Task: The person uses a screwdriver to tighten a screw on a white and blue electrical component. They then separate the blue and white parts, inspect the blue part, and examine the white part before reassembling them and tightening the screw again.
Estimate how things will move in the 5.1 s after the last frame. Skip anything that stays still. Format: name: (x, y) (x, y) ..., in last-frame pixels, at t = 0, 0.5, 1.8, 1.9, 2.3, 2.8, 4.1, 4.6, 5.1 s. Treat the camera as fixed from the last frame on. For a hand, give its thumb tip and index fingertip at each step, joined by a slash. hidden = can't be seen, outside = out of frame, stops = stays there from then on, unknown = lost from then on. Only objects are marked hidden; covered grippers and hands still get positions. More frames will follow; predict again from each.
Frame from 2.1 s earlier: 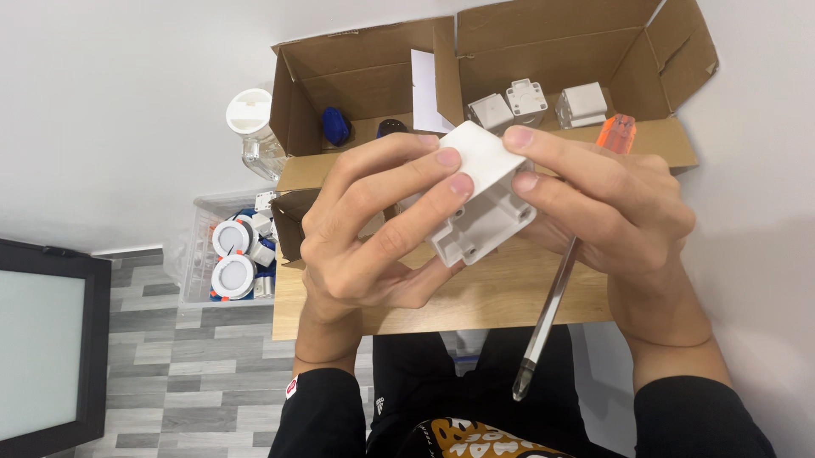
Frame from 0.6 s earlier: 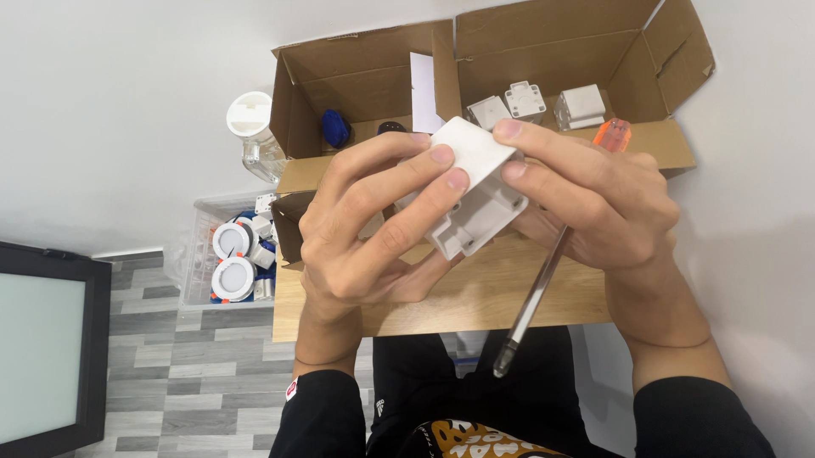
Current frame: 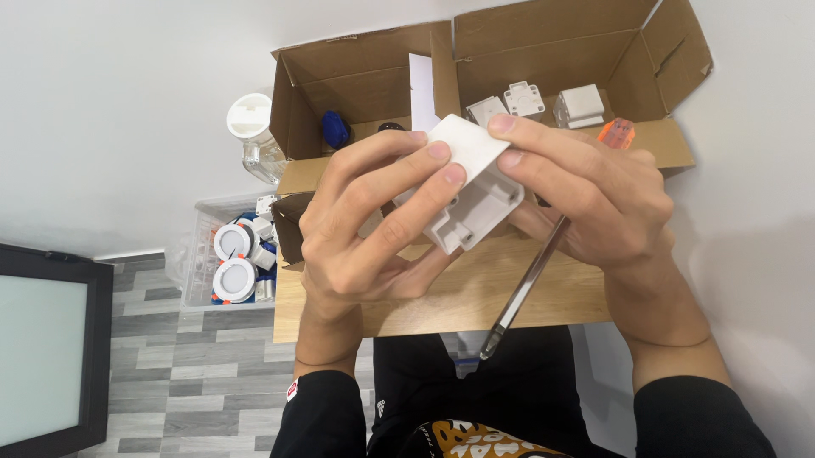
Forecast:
white plastic housing: (469, 183) (472, 174) (463, 176) (466, 177) (469, 169) (448, 136) (538, 129) (538, 129) hidden
orange-handled screwdriver: (560, 229) (561, 227) (567, 238) (569, 241) (574, 230) (736, 145) (774, 137) (646, 218) (579, 260)
left hand: (461, 209)/(456, 172) (465, 203)/(462, 170) (466, 199)/(467, 196) (464, 200)/(468, 198) (484, 200)/(457, 173) (462, 162)/(410, 113) (535, 121)/(517, 74) (246, 175)/(234, 188) (226, 237)/(219, 239)
right hand: (487, 182)/(510, 156) (490, 168)/(519, 141) (507, 166)/(513, 141) (509, 167)/(515, 141) (502, 164)/(514, 131) (669, 64)/(658, 86) (668, 76)/(666, 76) unknown

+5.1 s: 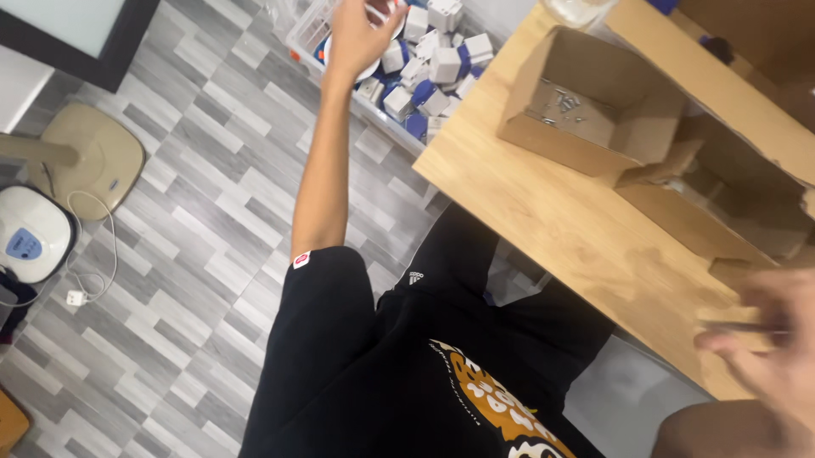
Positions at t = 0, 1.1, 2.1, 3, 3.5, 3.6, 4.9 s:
orange-handled screwdriver: (777, 329) (701, 270) (712, 298) (734, 313) stops
white and blue electrical socket: hidden hidden (489, 183) (602, 267) (606, 262) stops
left hand: (403, 9)/(391, 5) (440, 70)/(437, 38) (493, 207)/(508, 157) (615, 288)/(650, 271) (622, 286)/(631, 264) (628, 299)/(637, 261) (621, 287)/(648, 265)
right hand: (690, 316)/(723, 288) (704, 258)/(698, 252) (672, 276)/(680, 272) (584, 291)/(650, 253) (586, 286)/(646, 252) (588, 284)/(644, 252) (594, 280)/(647, 254)

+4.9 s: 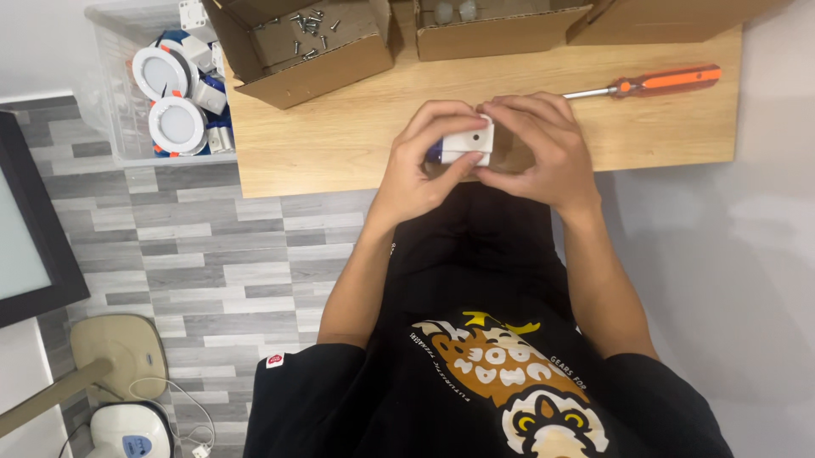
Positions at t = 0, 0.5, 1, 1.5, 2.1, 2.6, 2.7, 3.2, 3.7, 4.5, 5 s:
orange-handled screwdriver: (621, 88) (621, 88) (621, 88) (621, 88) (621, 88) (621, 88) (602, 96) (606, 86) (612, 135) (571, 185) (570, 180)
white and blue electrical socket: (462, 142) (463, 142) (466, 146) (465, 147) (459, 142) (464, 156) (462, 162) (438, 147) (413, 166) (433, 160) (435, 161)
left hand: (482, 156)/(483, 118) (484, 159)/(457, 91) (470, 156)/(475, 132) (483, 148)/(506, 129) outside/(489, 6) (493, 179)/(518, 158) (475, 182)/(504, 164) (428, 188)/(450, 118) (413, 203)/(392, 152) (459, 183)/(453, 138) (463, 179)/(454, 141)
right hand: (473, 163)/(486, 105) (468, 160)/(487, 109) (466, 169)/(489, 113) (466, 168)/(491, 112) (467, 172)/(488, 112) (487, 166)/(511, 114) (558, 133)/(569, 99) (646, 106)/(656, 76) (652, 168)/(673, 160) (643, 207)/(642, 196) (647, 204)/(641, 191)

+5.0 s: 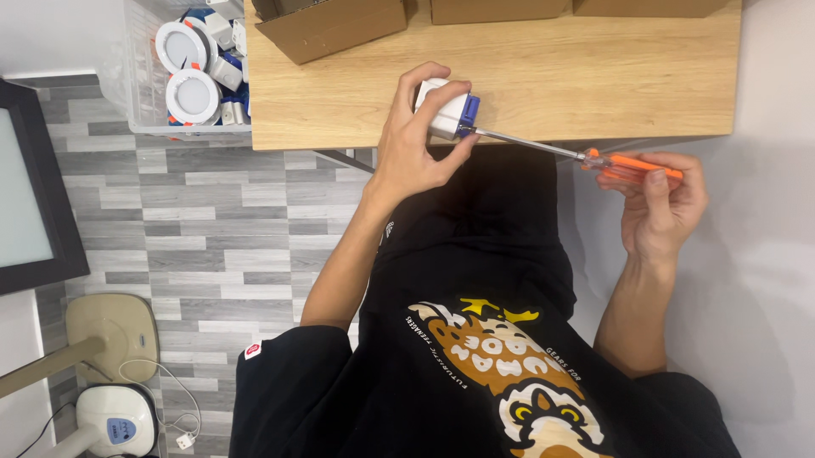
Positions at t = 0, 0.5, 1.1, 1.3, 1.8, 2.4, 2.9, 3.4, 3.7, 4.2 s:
orange-handled screwdriver: (578, 155) (579, 159) (573, 164) (573, 165) (573, 162) (581, 159) (576, 166) (588, 155) (595, 148) (623, 148)
left hand: (474, 131)/(468, 88) (472, 135)/(467, 87) (475, 138)/(468, 89) (476, 137)/(468, 89) (464, 140)/(468, 88) (459, 138)/(469, 87) (460, 136)/(464, 85) (460, 129)/(465, 79) (458, 129)/(467, 82) (452, 138)/(449, 86)
right hand: (655, 171)/(649, 160) (657, 172)/(647, 162) (616, 176)/(616, 169) (605, 190)/(621, 178) (619, 175)/(621, 167) (625, 165)/(627, 160) (635, 162)/(632, 161) (656, 160)/(653, 145) (657, 144)/(661, 141) (683, 155)/(715, 128)

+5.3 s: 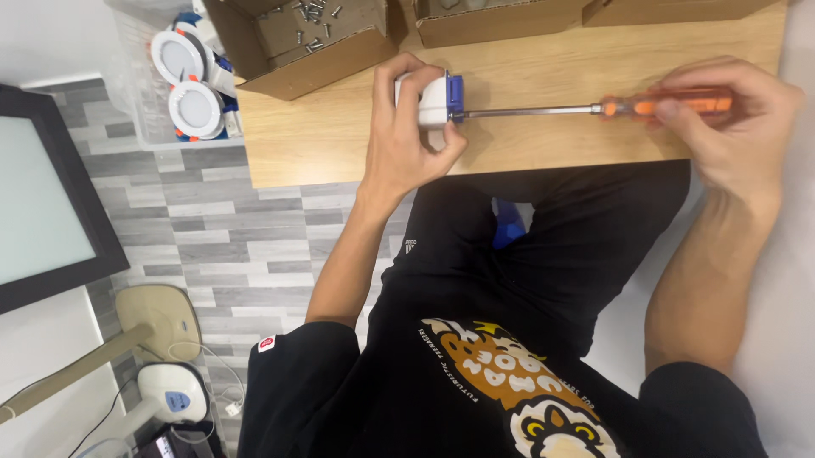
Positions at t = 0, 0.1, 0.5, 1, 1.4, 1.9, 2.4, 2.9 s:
orange-handled screwdriver: (595, 109) (597, 112) (600, 140) (599, 154) (592, 135) (596, 130) (594, 127) (602, 118)
right hand: (650, 97)/(668, 86) (648, 112)/(678, 91) (663, 118)/(663, 115) (673, 120)/(660, 117) (643, 142)/(673, 117) (656, 130)/(673, 112) (672, 87)/(658, 94) (659, 125)/(683, 101)

